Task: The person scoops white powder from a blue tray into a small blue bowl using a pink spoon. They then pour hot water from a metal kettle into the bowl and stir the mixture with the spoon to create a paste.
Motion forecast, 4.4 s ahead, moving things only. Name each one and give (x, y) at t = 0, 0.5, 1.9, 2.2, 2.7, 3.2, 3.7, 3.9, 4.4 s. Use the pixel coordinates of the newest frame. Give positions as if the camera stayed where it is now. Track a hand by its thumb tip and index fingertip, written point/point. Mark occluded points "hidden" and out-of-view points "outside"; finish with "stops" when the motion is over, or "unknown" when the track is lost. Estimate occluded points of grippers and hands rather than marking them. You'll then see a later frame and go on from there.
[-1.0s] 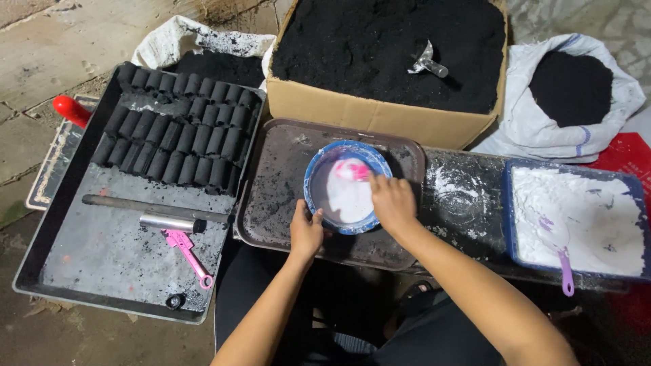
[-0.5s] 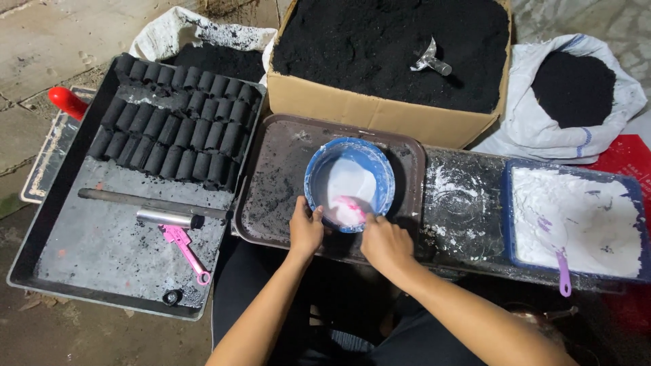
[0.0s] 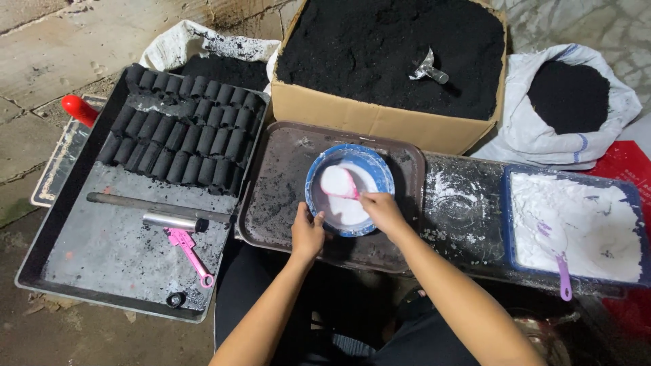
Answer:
pink plastic spoon: (350, 190) (365, 168) (352, 194) (366, 174) (370, 169) (379, 192) (357, 204) (352, 192) (376, 175)
right hand: (358, 202)/(354, 204) (392, 184)/(383, 175) (372, 202)/(357, 196) (392, 181)/(381, 170) (400, 171)/(386, 165) (397, 194)/(392, 190) (375, 215)/(360, 207) (372, 203)/(362, 194) (399, 183)/(391, 176)

